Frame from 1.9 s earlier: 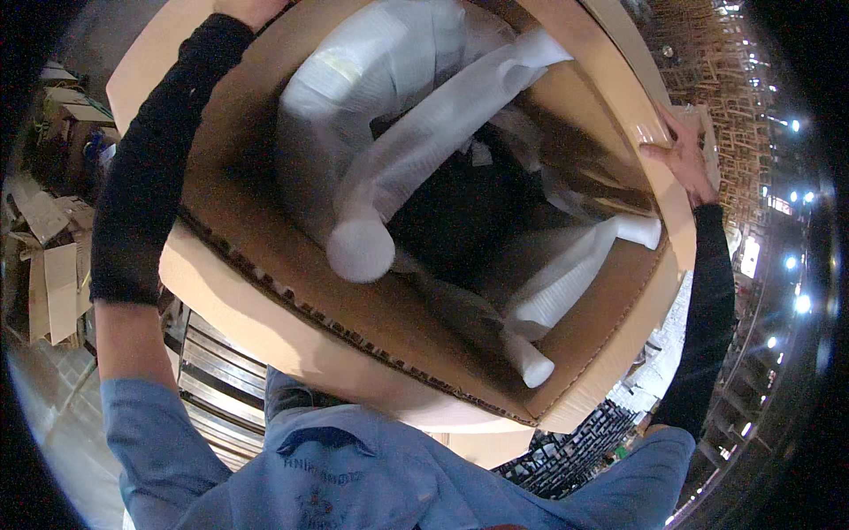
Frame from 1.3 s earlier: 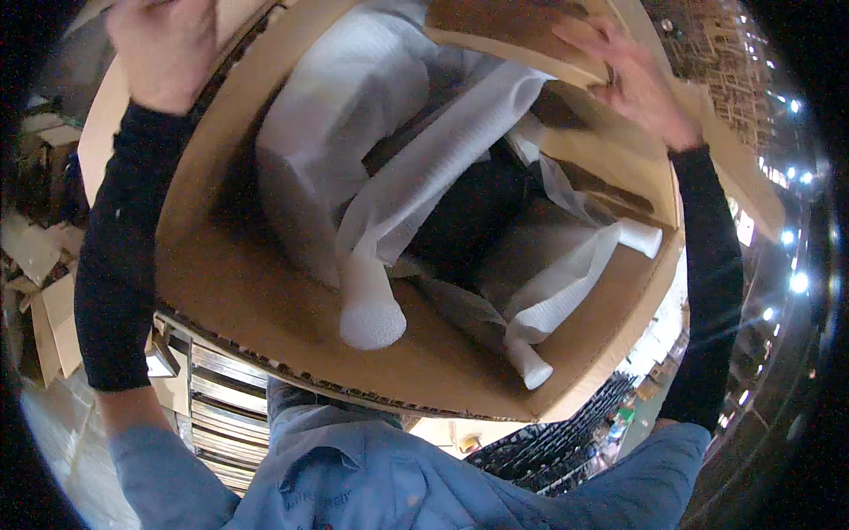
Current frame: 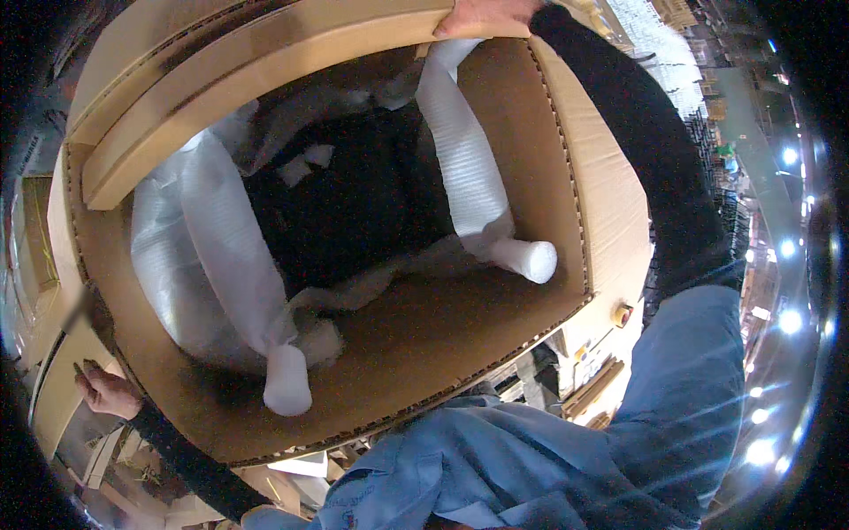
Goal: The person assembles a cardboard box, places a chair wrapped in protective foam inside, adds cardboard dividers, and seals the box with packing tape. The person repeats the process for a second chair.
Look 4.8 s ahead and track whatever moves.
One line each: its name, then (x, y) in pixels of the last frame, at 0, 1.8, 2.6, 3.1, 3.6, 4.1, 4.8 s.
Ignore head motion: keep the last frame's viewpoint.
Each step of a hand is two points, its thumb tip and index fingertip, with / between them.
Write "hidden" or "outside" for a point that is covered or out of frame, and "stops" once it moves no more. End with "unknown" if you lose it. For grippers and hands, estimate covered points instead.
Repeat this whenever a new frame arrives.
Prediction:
thick folded cardboard brace: (265, 64) (373, 19) (468, 12) (443, 36) (381, 29) (302, 55) (253, 82)
thick folded cardboard brace: (60, 371) (267, 279) stops
left hand: (84, 368)/(77, 358) (122, 327)/(96, 255) (473, 15)/outside (435, 36)/outside (374, 38)/(356, 9) (283, 88)/(253, 83) (149, 90)/(139, 105)
right hand: (443, 29)/outside outside (469, 47)/(451, 37) (449, 43)/(436, 32) (491, 57)/(492, 43) (422, 29)/(431, 13) (418, 8)/(442, 15)

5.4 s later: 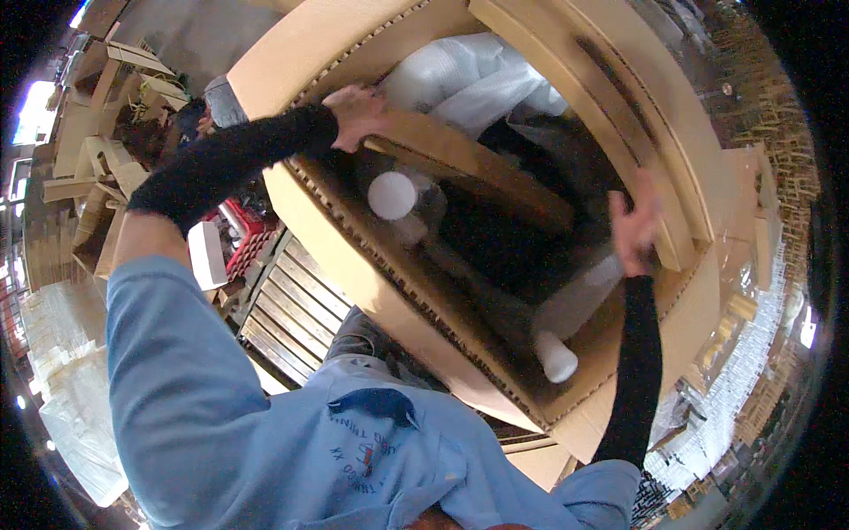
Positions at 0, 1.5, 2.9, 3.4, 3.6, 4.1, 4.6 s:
thick folded cardboard brace: (464, 166) (532, 408) (482, 232) (476, 285) (467, 287) (469, 290) (457, 282)
left hand: (357, 137)/(386, 113) (392, 460)/(497, 410) (451, 185)/(449, 167) (597, 298)/(593, 299) (627, 366)/(620, 362) (586, 354)/(563, 345) (529, 363)/(553, 341)
right hand: (611, 198)/(636, 170) (640, 475)/(668, 526) (492, 295)/(483, 238) (548, 389)/(587, 351) (542, 381)/(577, 347) (548, 375)/(578, 343) (541, 377)/(567, 345)

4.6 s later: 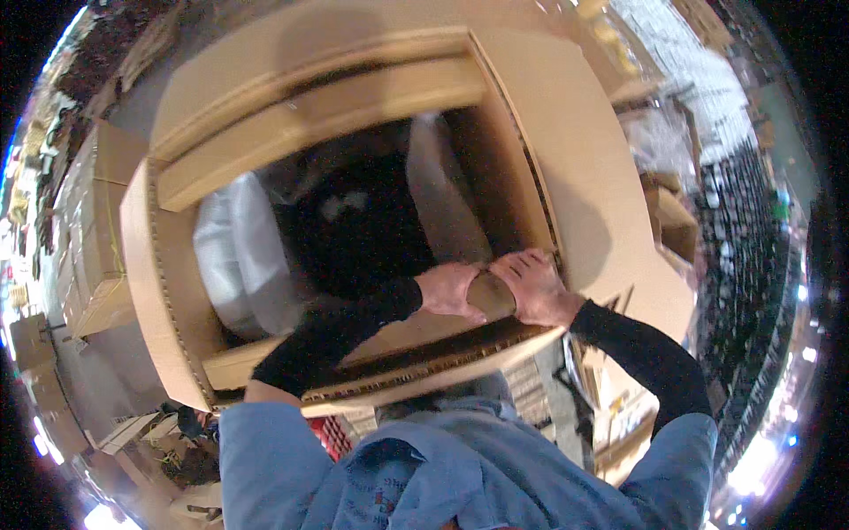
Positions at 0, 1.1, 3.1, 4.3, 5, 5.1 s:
left hand: (486, 319)/(488, 274) (336, 346)/(324, 328) (602, 428)/(608, 419) (610, 519)/(610, 515) outside outside
right hand: (516, 303)/(494, 268) (502, 291)/(472, 257) outside outside (601, 509)/(597, 508) (599, 509)/(597, 507)

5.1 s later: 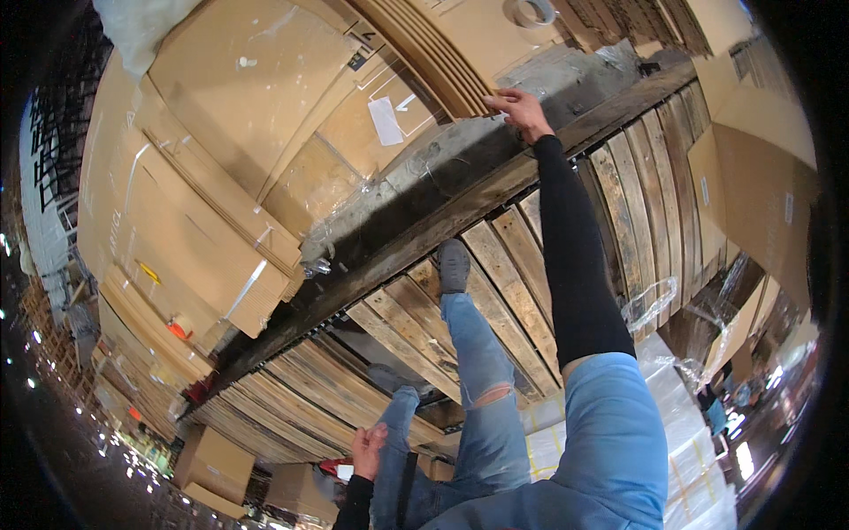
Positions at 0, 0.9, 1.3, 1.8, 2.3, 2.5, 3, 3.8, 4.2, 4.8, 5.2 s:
short cardboard edge protector: (424, 46) (406, 32) (318, 291) (247, 467) (269, 471) (277, 465) (260, 477) (241, 522) (242, 523) (230, 524) (223, 521)
short cardboard edge protector: (419, 52) (405, 40) (323, 287) (251, 468) (268, 476) (275, 471) (263, 482) (245, 523) (246, 526) (233, 526) (225, 524)
long cardboard edge protector: hidden hidden hidden hidden (157, 340) (162, 338) (143, 331) (130, 465) (184, 486) (203, 499) (212, 500)
long cardboard edge protector: hidden hidden hidden hidden (156, 341) (161, 338) (144, 332) (131, 465) (185, 486) (204, 499) (213, 500)
left hand: (377, 431)/(375, 436) (385, 402)/(389, 394) (356, 414)/(368, 378) (248, 472)/(246, 454) (268, 480)/(271, 464) (276, 473)/(278, 459) (259, 487)/(265, 472) (237, 519)/(239, 515) (240, 522)/(242, 520) (231, 527)/(229, 521) (223, 525)/(223, 518)
right hand: (484, 101)/(495, 90) (502, 84)/(494, 84) (447, 411)/(423, 380) (289, 504)/(283, 474) (191, 362)/(195, 353) (194, 358)/(198, 352) (173, 361)/(167, 350) (164, 477)/(159, 467) (192, 496)/(190, 493) (206, 508)/(206, 505) (213, 511)/(207, 509)

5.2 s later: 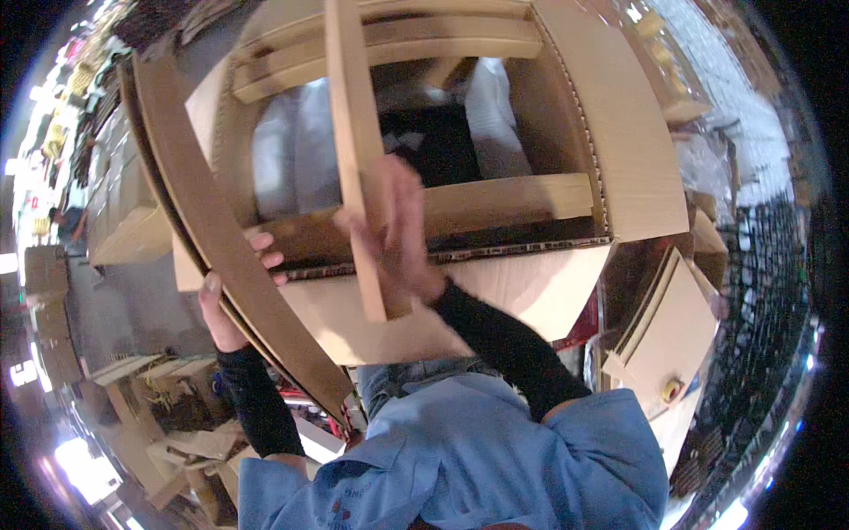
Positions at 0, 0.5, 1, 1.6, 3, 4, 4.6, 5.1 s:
short cardboard edge protector: (232, 252) (320, 105) (454, 74) (581, 90) (558, 63) (538, 31) (571, 75) (535, 63)
short cardboard edge protector: (208, 265) (295, 125) (349, 112) (298, 129) (309, 45) stops
long cardboard edge protector: (356, 159) (360, 95) stops
long cardboard edge protector: (353, 159) (361, 93) stops
left hand: (212, 269)/(249, 229) (306, 113)/(328, 107) (343, 65)/(366, 67) (286, 129)/(285, 121) (518, 60)/(530, 28) (512, 48)/(528, 27) (507, 52)/(526, 32) (525, 34)/(536, 22)
right hand: (339, 218)/(371, 161) (340, 113)/(336, 91) (492, 98)/(490, 79) (594, 131)/(597, 92) (558, 123)/(571, 87) (490, 74)/(488, 18) (575, 110)/(560, 63) (522, 53)/(518, 1)

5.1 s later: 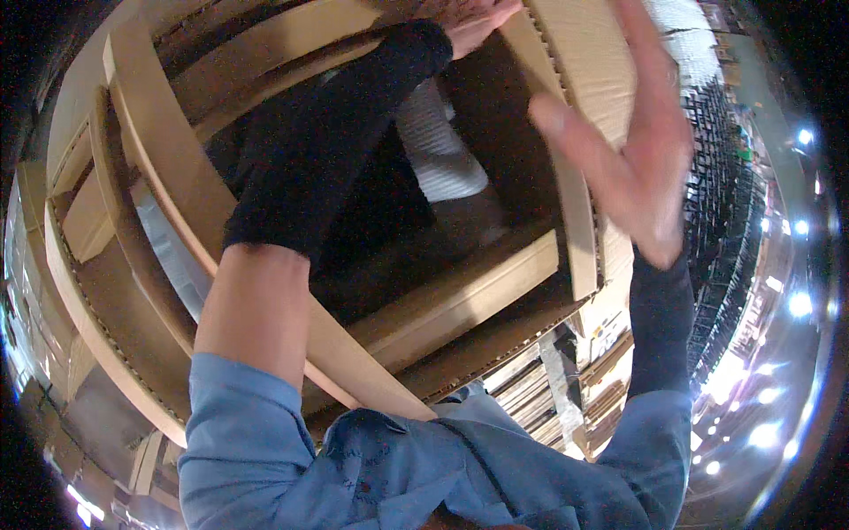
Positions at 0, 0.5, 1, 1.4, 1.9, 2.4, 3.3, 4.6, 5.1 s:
short cardboard edge protector: (557, 132) (574, 155) (588, 166) (577, 98) (559, 139) stops
short cardboard edge protector: (143, 265) (143, 265) (143, 265) (143, 265) (194, 294) (158, 372) (143, 292) (127, 258) (133, 284)
long cardboard edge protector: (225, 256) (225, 256) (225, 256) (225, 256) (225, 256) (225, 256) (225, 256) (170, 46) outside
left hand: (495, 15)/outside (491, 24)/(511, 3) (526, 49)/(535, 36) (349, 28)/outside (255, 357)/(240, 296) (214, 441)/(205, 440) (157, 256)/(132, 247) (166, 286)/(155, 268) (157, 284)/(138, 272)
right hand: (528, 97)/(538, 0) (573, 122)/(601, 45) (526, 186)/(556, 131) (553, 136)/(571, 98) (157, 170)/(167, 180) (108, 240)/(120, 219) (108, 243)/(126, 134) (287, 49)/(208, 15) outside

